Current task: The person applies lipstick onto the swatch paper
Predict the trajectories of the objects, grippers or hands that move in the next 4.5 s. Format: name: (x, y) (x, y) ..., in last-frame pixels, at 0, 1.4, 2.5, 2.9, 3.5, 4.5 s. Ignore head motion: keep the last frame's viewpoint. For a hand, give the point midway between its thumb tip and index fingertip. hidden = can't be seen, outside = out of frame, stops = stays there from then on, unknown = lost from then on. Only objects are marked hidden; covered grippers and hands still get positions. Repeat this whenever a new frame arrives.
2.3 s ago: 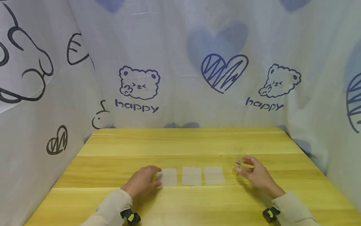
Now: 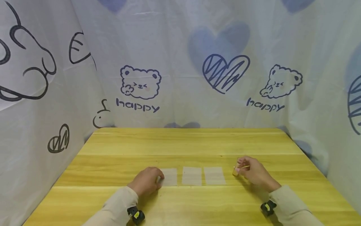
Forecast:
red lipstick in a metallic tube: (237, 169) (236, 168) (223, 170) (219, 171) (215, 172) (207, 174)
clear lipstick cap: (239, 164) (234, 164) (218, 166) (213, 169) (208, 171) (200, 174)
left hand: (162, 179) (163, 180) (172, 170) (175, 169) (179, 169) (184, 170)
right hand: (232, 163) (227, 163) (218, 166) (214, 168) (208, 170) (203, 172)

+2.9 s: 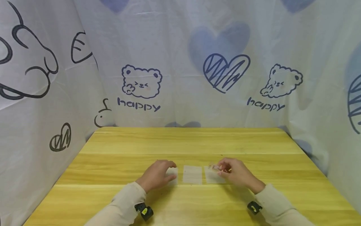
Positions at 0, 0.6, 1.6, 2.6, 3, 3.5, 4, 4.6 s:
red lipstick in a metallic tube: (219, 169) (215, 171) (208, 173) (201, 173) (199, 173) stops
clear lipstick cap: (213, 168) (208, 170) (201, 172) (194, 173) (193, 173) stops
left hand: (176, 168) (179, 168) (185, 169) (189, 172) (189, 172) (187, 169) (189, 170) (190, 173)
right hand: (214, 167) (208, 168) (204, 171) (198, 171) stops

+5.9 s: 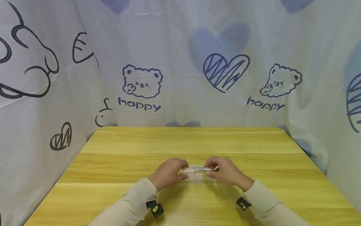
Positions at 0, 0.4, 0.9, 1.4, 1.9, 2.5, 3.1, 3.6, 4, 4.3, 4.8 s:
red lipstick in a metallic tube: (204, 169) (207, 168) (213, 167) (217, 166) (218, 166) (220, 166) (221, 166) (221, 166) (219, 167) (218, 166) (216, 166)
clear lipstick cap: (188, 170) (188, 170) (185, 170) (180, 169) (177, 172) (175, 177) (176, 184) (178, 188) (184, 190) stops
left hand: (187, 170) (186, 169) (183, 169) (179, 169) (177, 171) (177, 175) (176, 182) (178, 186) (184, 188) (185, 189) (186, 184)
right hand: (203, 168) (205, 166) (210, 166) (214, 165) (216, 164) (216, 165) (217, 166) (217, 165) (216, 166) (215, 166) (213, 165)

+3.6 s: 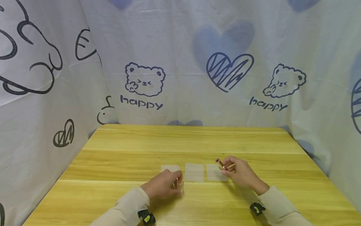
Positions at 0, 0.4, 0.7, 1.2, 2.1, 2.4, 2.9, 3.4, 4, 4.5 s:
red lipstick in a metallic tube: (222, 166) (221, 166) (220, 166) (218, 166) (212, 163) (209, 163) (206, 162) (203, 163) stops
clear lipstick cap: (180, 187) (185, 189) stops
left hand: (180, 185) (185, 188) (187, 188) (188, 183) (193, 167) (194, 163) (195, 160) (196, 156) stops
right hand: (218, 165) (217, 166) (216, 166) (215, 165) (209, 164) (206, 163) (203, 162) (199, 162) stops

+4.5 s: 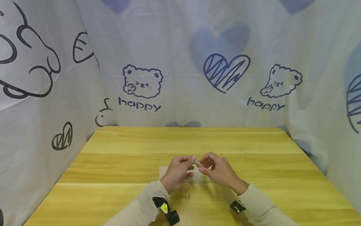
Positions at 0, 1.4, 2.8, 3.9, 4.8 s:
red lipstick in a metallic tube: (201, 164) (199, 163) (198, 163) (198, 161) (196, 158)

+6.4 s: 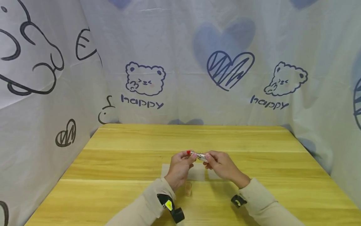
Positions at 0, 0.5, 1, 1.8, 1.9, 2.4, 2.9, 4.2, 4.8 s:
red lipstick in a metallic tube: (199, 156) (198, 154) (198, 155) (198, 154) (198, 154) (195, 153) (193, 155) (184, 160) (181, 162)
left hand: (194, 150) (193, 149) (194, 150) (194, 149) (193, 150) (184, 150) (176, 155) (167, 169) (166, 171)
right hand: (201, 155) (199, 154) (200, 154) (200, 154) (199, 153) (196, 153) (194, 154) (185, 158) (182, 160)

